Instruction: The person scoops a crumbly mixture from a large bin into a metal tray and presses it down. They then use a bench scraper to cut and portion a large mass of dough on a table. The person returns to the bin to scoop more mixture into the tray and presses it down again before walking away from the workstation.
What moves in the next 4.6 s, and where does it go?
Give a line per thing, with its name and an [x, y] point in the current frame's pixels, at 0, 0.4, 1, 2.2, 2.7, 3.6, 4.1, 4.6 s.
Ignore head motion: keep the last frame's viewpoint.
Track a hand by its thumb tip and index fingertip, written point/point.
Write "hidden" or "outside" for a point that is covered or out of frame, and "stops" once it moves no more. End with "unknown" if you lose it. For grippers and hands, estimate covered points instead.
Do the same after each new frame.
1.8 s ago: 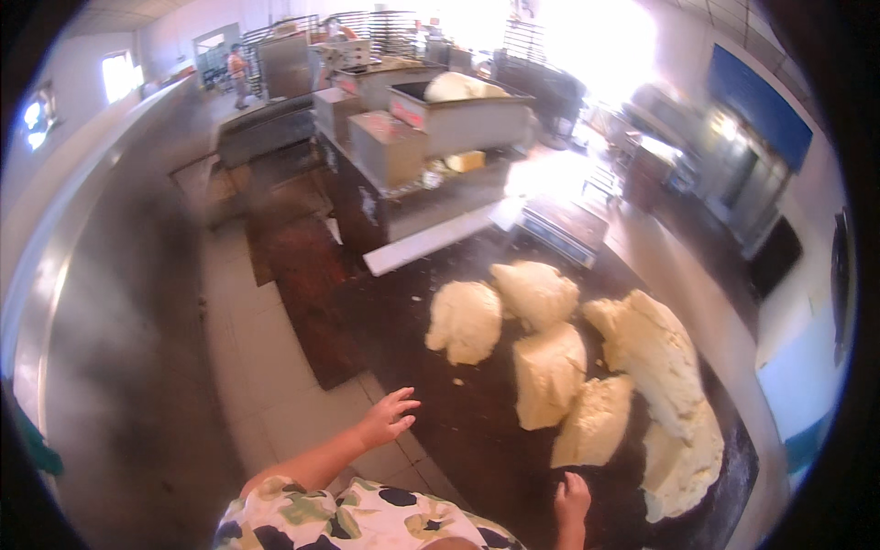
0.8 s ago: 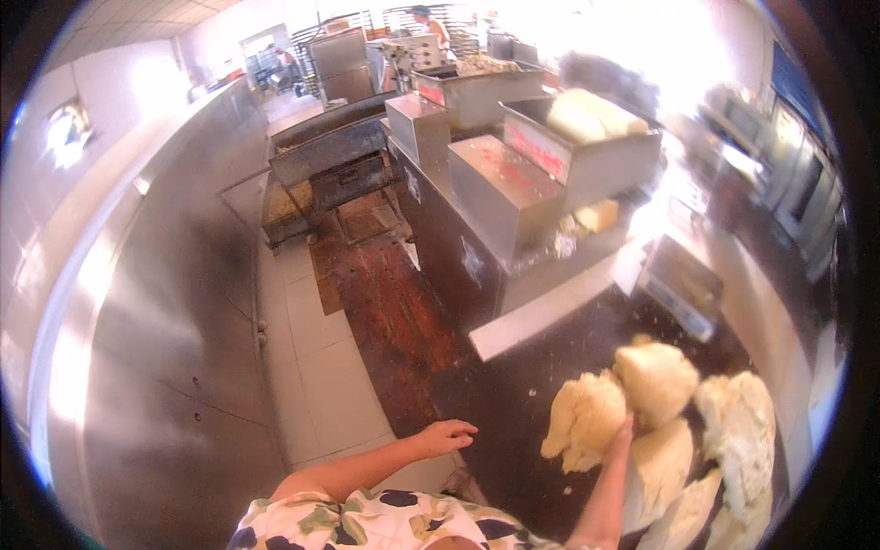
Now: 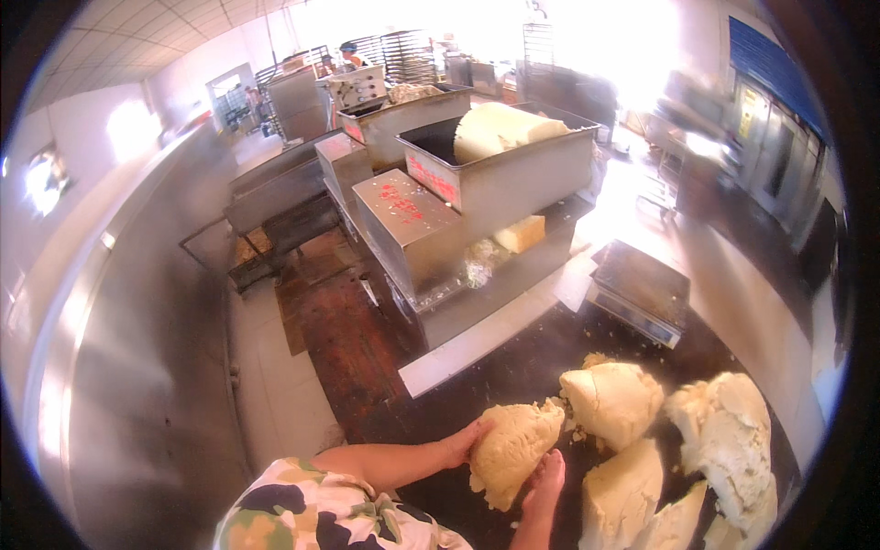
rounded lump of yellow dough: [513, 450] [527, 452] [526, 83] [200, 230] stops
square metal scoop tray: hidden hidden hidden hidden [269, 148] [290, 187] [284, 172] [276, 153]
left hand: [492, 421]/[506, 421] [517, 446]/[519, 414] [315, 262]/[328, 239] [280, 210]/[288, 208] [280, 183]/[283, 180] [280, 213]/[282, 217] [271, 196]/[272, 206] [265, 169]/[271, 173]
right hand: [554, 455]/[552, 447] [565, 466]/[547, 441] [572, 93]/[581, 96] [497, 147]/[525, 129] [367, 92]/[389, 81] [316, 169]/[322, 178] [307, 165]/[314, 174] [297, 139]/[307, 146]

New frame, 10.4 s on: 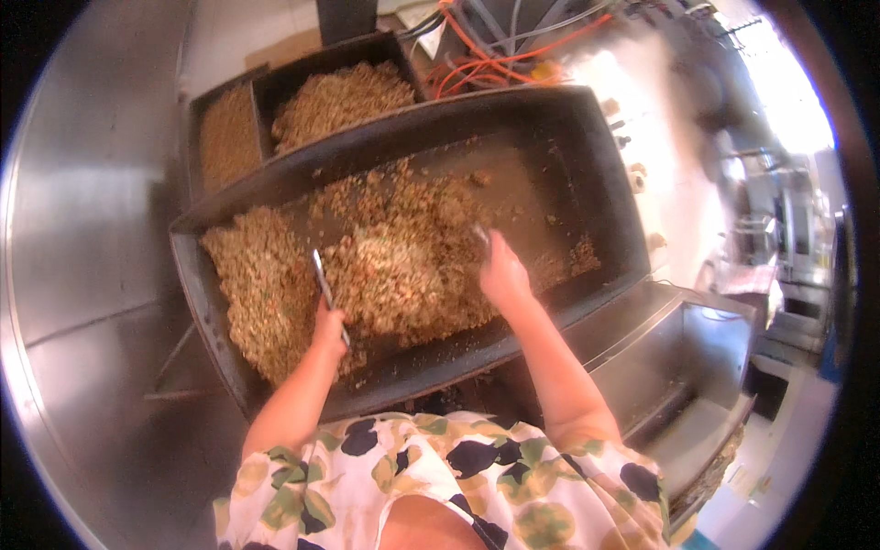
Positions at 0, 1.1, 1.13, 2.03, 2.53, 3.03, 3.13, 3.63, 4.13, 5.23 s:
square metal scoop tray: [385, 282] [416, 307] [420, 313] hidden outside hidden hidden [749, 399] [644, 394] [660, 401]
metal bench scraper: [480, 241] [520, 301] stops
left hand: [345, 315]/[335, 286] [325, 336]/[324, 333] [325, 341]/[324, 334] [722, 540]/[763, 482] [728, 548]/[764, 510] unknown
right hand: [487, 263]/[489, 234] [489, 275]/[502, 243] [495, 279]/[507, 247] outside/[722, 530] [679, 538]/[690, 528] [678, 538]/[694, 528] [677, 541]/[696, 532] [678, 534]/[684, 526] [665, 545]/[667, 545] [739, 468]/[732, 456]

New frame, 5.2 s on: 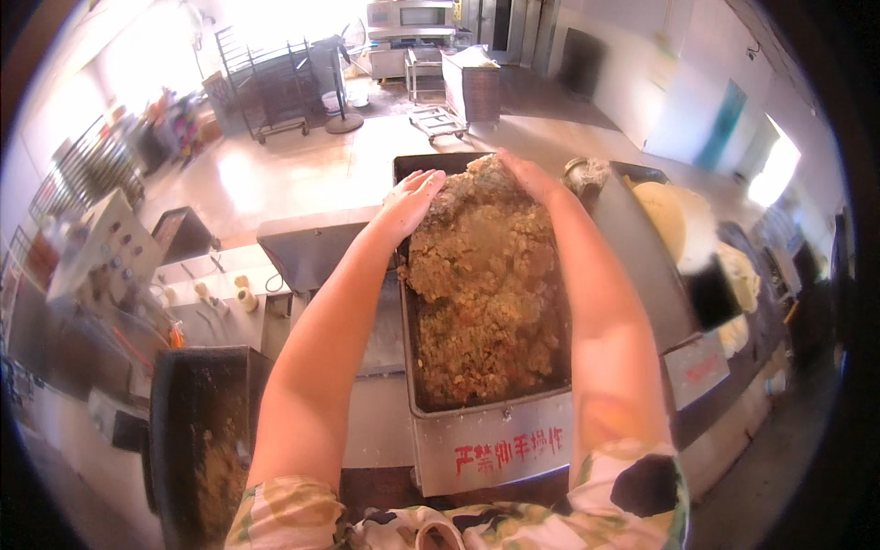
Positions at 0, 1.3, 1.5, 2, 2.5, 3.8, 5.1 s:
left hand: [440, 170]/[432, 171] [507, 317]/[494, 270] [478, 273]/[480, 263] [468, 216]/[444, 196] [211, 358]/[227, 310] [167, 518]/[162, 507] [161, 515]/[176, 495]
right hand: [499, 152]/[502, 158] [517, 323]/[528, 266] [617, 262]/[574, 238] [560, 268]/[487, 246] [223, 378]/[233, 340] [150, 509]/[162, 518] [172, 523]/[171, 506]

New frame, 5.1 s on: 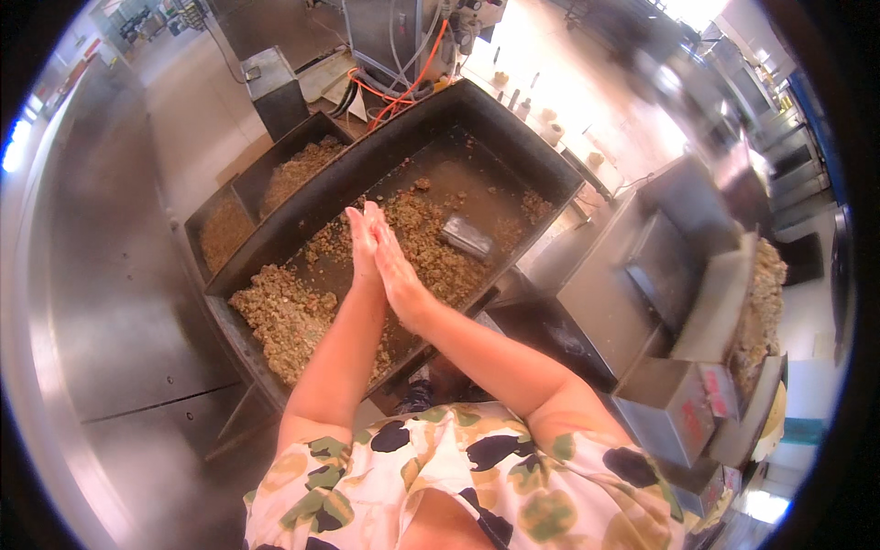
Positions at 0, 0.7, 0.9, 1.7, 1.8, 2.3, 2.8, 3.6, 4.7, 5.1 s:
left hand: [348, 211]/[371, 205] [444, 237]/[438, 211] [433, 225]/[429, 209] [645, 218]/[638, 207] [703, 221]/[694, 212] [783, 242]/[763, 225] [781, 263]/[763, 246] [749, 354]/[761, 338] [763, 351]/[764, 328] [768, 244]/[774, 267]
right hand: [382, 236]/[378, 214] [452, 206]/[423, 212] [487, 216]/[470, 222] [779, 366]/[765, 324] [800, 361]/[792, 332] [787, 286]/[774, 278] [784, 273]/[768, 264] [741, 376]/[759, 351] [778, 400]/[777, 366] [786, 335]/[779, 307]

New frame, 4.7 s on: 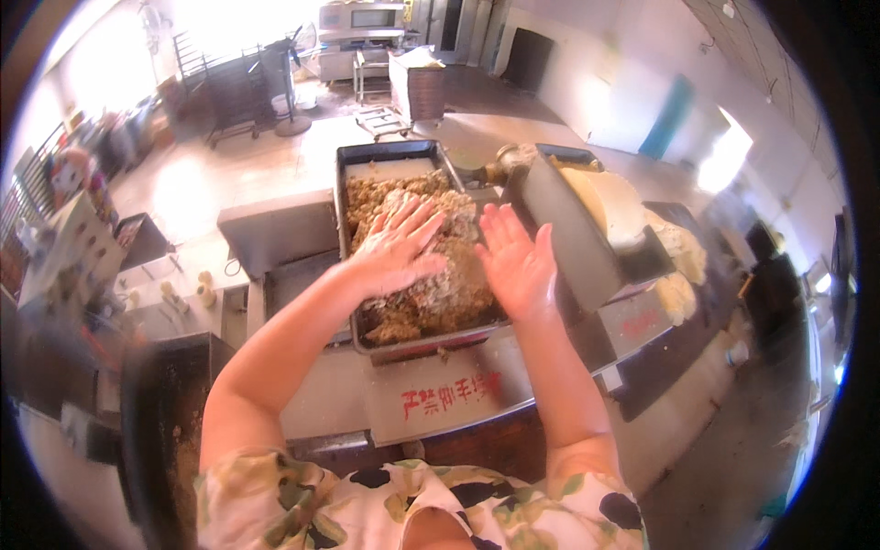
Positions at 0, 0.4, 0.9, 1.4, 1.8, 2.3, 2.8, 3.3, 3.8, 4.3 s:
crumpled whitish rag: hidden hidden hidden hidden hidden hidden [614, 298] [682, 294] [676, 293] [679, 285]
left hand: [441, 238]/[435, 207] [268, 205]/[332, 181] [115, 420]/[108, 379] [140, 424]/[151, 370] [458, 389]/[464, 346] [651, 273]/[653, 257] [639, 267]/[638, 247] [669, 254]/[660, 238] [677, 305]/[670, 291] [670, 340]/[666, 321]
right hand: [548, 220]/[501, 202] [399, 215]/[378, 197] [180, 349]/[192, 362] [216, 412]/[209, 365] [665, 360]/[683, 323] [641, 328]/[640, 320] [619, 303]/[616, 295] [687, 298]/[680, 288] [673, 300]/[664, 283] [671, 282]/[661, 280]

